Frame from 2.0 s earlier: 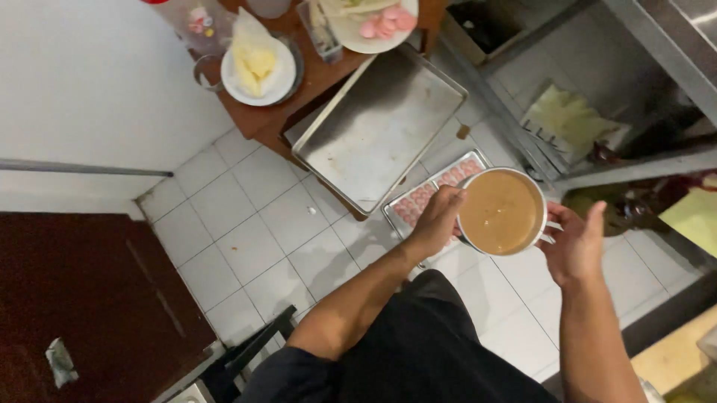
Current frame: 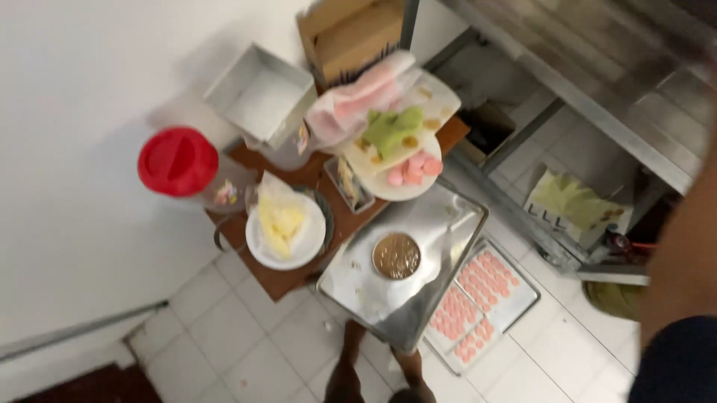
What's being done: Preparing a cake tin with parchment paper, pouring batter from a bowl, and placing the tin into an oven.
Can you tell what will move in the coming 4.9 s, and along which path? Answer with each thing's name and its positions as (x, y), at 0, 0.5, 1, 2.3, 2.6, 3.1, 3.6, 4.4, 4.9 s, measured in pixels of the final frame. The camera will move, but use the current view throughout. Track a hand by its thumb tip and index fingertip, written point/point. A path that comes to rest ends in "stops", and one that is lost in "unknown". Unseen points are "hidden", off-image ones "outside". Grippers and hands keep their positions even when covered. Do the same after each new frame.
round cake tin with batter: (395, 256) (395, 256) (395, 256) outside (676, 314) outside outside outside outside
large metal baking tray: (403, 263) (403, 263) (414, 261) (512, 368) (583, 317) outside outside outside outside
steel oven door with window: hidden (580, 112) hidden (668, 44) stops

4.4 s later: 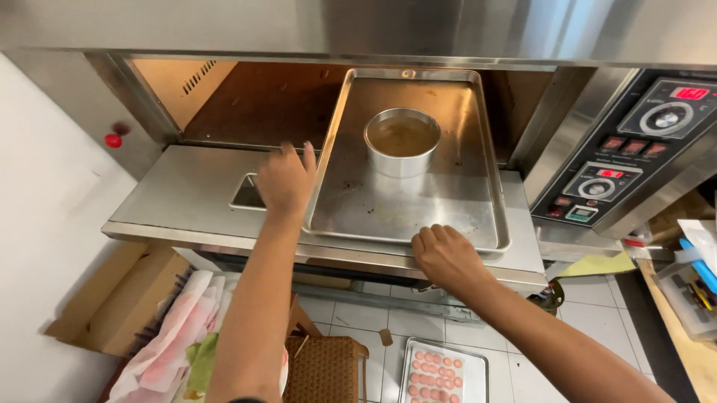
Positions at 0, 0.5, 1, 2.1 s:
round cake tin with batter: (402, 141) (407, 96) (404, 87) (409, 78)
large metal baking tray: (409, 162) (411, 118) (411, 105) (416, 96)
steel oven door with window: (308, 204) (308, 204) (308, 204) (330, 212)
right hand: (423, 245)/(427, 247) (422, 169)/(424, 171) (427, 143)/(430, 157) (398, 141)/(409, 139)

